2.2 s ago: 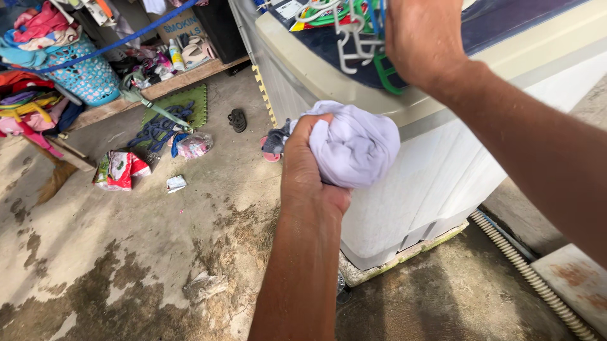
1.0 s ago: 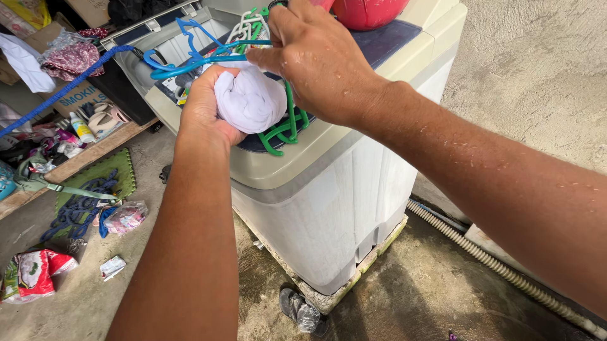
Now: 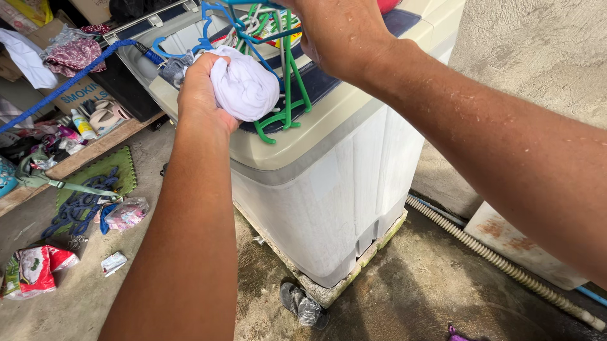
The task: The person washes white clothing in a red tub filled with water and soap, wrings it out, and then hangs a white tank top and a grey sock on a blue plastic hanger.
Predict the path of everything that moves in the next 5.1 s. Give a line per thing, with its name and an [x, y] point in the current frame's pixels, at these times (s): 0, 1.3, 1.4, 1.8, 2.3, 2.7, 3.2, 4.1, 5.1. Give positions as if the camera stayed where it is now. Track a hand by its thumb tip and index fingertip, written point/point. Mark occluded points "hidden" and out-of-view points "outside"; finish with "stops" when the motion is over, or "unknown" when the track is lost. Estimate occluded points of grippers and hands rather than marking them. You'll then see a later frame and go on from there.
blue plastic hanger: [261, 19] [313, 28] [316, 28] [322, 28] [243, 33] outside [279, 32] [400, 33] outside
white tank top: [245, 85] [256, 76] [252, 77] [242, 83] [228, 83] [202, 98] [193, 67] [228, 41] outside
grey sock: [175, 70] hidden hidden hidden hidden hidden [141, 10] hidden outside
left hand: [221, 55]/[228, 53] [249, 41]/[259, 50] [248, 40]/[258, 50] [236, 42]/[248, 57] [231, 51]/[236, 63] [213, 71]/[216, 82] [191, 32]/[198, 31] outside outside

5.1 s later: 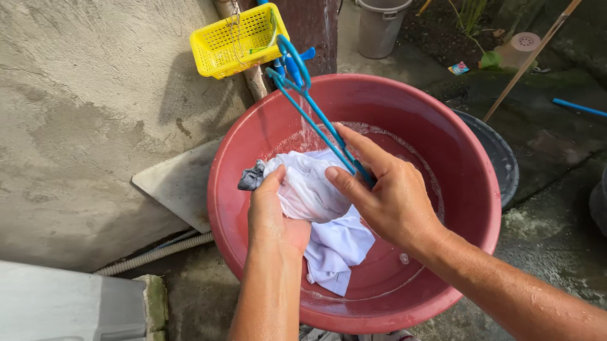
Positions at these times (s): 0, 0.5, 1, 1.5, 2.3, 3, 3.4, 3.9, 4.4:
blue plastic hanger: [315, 116] [307, 99] [357, 85] [359, 79] [325, 47] [321, 87] [302, 95] [267, 229] outside
white tank top: [309, 188] [330, 160] [327, 150] [348, 122] [357, 113] [301, 132] [241, 105] [222, 281] outside
grey sock: [251, 177] [265, 163] [248, 167] [297, 143] [337, 156] [261, 140] [185, 122] outside outside
left hand: [279, 164]/[294, 154] [290, 140]/[293, 131] [267, 149]/[247, 149] [295, 109]/[302, 102] [325, 93]/[319, 110] [183, 22]/[194, 43] outside/[63, 8] unknown
right hand: [321, 184]/[337, 135] [344, 149]/[336, 133] [378, 110]/[358, 106] [375, 118]/[361, 96] [362, 86]/[360, 91] [351, 135]/[328, 114] [295, 133]/[291, 134] [272, 273]/[268, 273] outside

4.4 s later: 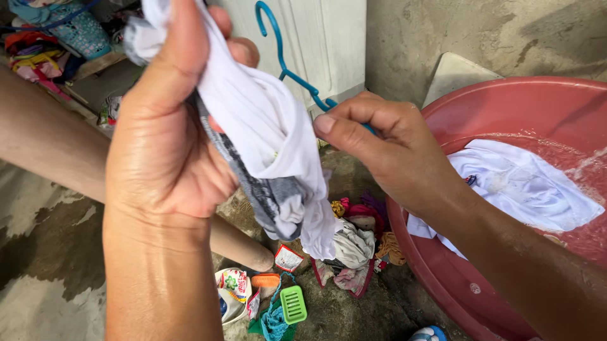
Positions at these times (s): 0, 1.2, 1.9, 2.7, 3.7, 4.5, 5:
blue plastic hanger: [308, 90] [291, 115] [292, 104] [233, 104] [314, 71] [355, 101] [279, 146]
white tank top: [275, 137] [294, 207] [271, 210] [248, 234] [274, 202] [240, 219] [259, 236]
grey sock: [251, 185] [193, 233] [115, 226] [168, 118] [209, 202] [198, 166] [215, 146]
left hand: [175, 17]/[200, 39] [233, 184]/[220, 175] [168, 205]/[156, 204] [227, 163]/[221, 134] [208, 214]/[226, 178] [208, 193]/[207, 165] [202, 168]/[211, 151]
right hand: [328, 116]/[309, 131] [329, 122]/[338, 109] [332, 126]/[334, 110] [227, 148]/[241, 128] [331, 109]/[349, 104] [503, 29]/[504, 58] [394, 64]/[354, 94]

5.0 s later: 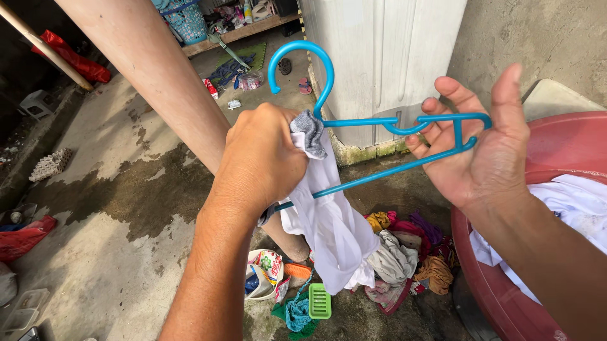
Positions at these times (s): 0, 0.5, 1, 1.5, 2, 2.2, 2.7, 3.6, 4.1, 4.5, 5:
blue plastic hanger: [365, 142] [370, 125] [327, 151] [322, 144] [317, 139] [313, 137] [313, 123] [311, 81] [316, 85] [327, 119] [303, 82]
white tank top: [332, 223] [339, 196] [383, 197] [350, 188] [325, 194] [340, 205] [325, 180] [333, 170] [340, 161] [365, 191] [319, 196]
grey sock: [307, 133] [328, 120] [293, 140] [292, 138] [282, 136] [280, 137] [282, 127] [266, 62] [284, 66] [269, 100] [262, 180]
left hand: [292, 150]/[302, 136] [305, 141]/[312, 124] [275, 157]/[281, 143] [278, 160]/[274, 153] [265, 158]/[272, 139] [266, 162]/[275, 136] [267, 150]/[271, 142] [259, 82]/[249, 89] [278, 88]/[263, 82] [285, 123]/[276, 114] [293, 97]/[290, 98]
right hand: [501, 80]/[451, 104] [359, 189]/[345, 198] [424, 152]/[416, 128] [402, 142]/[402, 131] [390, 86]/[392, 89] [396, 88]/[401, 68] [367, 136]/[373, 118] [414, 62]/[413, 59] [398, 51]/[395, 46] [431, 44]/[427, 40] [329, 189]/[334, 163]

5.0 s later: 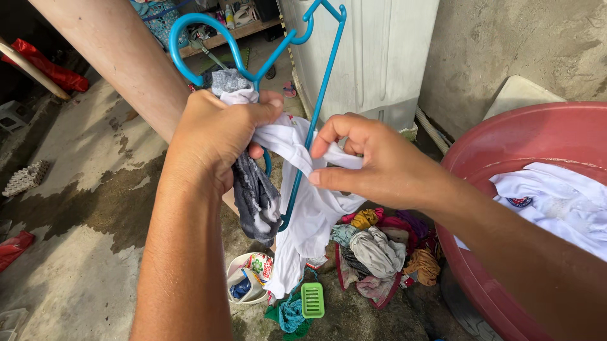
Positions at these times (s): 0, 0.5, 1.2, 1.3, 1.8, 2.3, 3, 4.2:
blue plastic hanger: [289, 90] [323, 112] [336, 109] [330, 114] [374, 76] [339, 55] [319, 101] [361, 79]
white tank top: [308, 199] [349, 206] [333, 200] [329, 196] [337, 195] [341, 167] [328, 201] [329, 206]
grey sock: [251, 185] [256, 202] [245, 202] [242, 202] [222, 214] [283, 157] [287, 197] [259, 192]
left hand: [279, 104]/[277, 105] [308, 147]/[306, 132] [272, 166]/[293, 141] [263, 160]/[286, 133] [248, 176]/[262, 158] [276, 100]/[284, 86] [308, 122]/[300, 139] [253, 113]/[256, 109]
right hand: [318, 192]/[322, 167] [338, 100]/[320, 116] [350, 92]/[339, 98] [336, 104]/[328, 116] [403, 67]/[383, 70] [393, 30]/[375, 39] [352, 59]/[339, 76] [381, 48]/[374, 57]

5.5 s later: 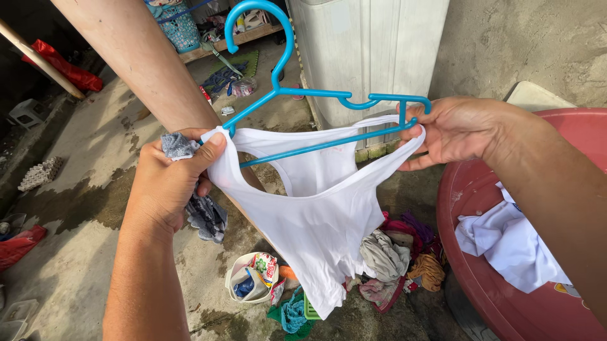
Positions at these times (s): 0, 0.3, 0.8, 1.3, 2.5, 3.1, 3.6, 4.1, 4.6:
blue plastic hanger: [294, 116] [291, 141] [301, 116] [296, 114] [309, 112] [320, 100] [319, 95] [345, 83] [301, 81]
white tank top: [318, 213] [330, 199] [316, 210] [319, 211] [319, 206] [339, 194] [336, 195] [365, 218] [324, 187]
grey sock: [199, 204] [201, 210] [238, 214] [238, 215] [217, 231] [202, 200] [279, 174] [294, 149] [267, 149]
grey sock: hidden hidden hidden hidden hidden hidden [289, 189] [313, 178] [372, 122]
left hand: [224, 138]/[222, 143] [230, 152]/[222, 151] [245, 141]/[239, 152] [240, 140]/[232, 146] [255, 155]/[229, 141] [221, 103]/[206, 101] [301, 89]/[298, 107] [277, 52]/[297, 81] [230, 57]/[247, 82]
right hand: [403, 115]/[402, 123] [388, 92]/[397, 103] [369, 85]/[357, 98] [370, 95]/[366, 102] [372, 99]/[373, 93] [383, 80]/[383, 79] [375, 91]/[372, 66] [299, 151]/[305, 135] [376, 100]/[368, 98]

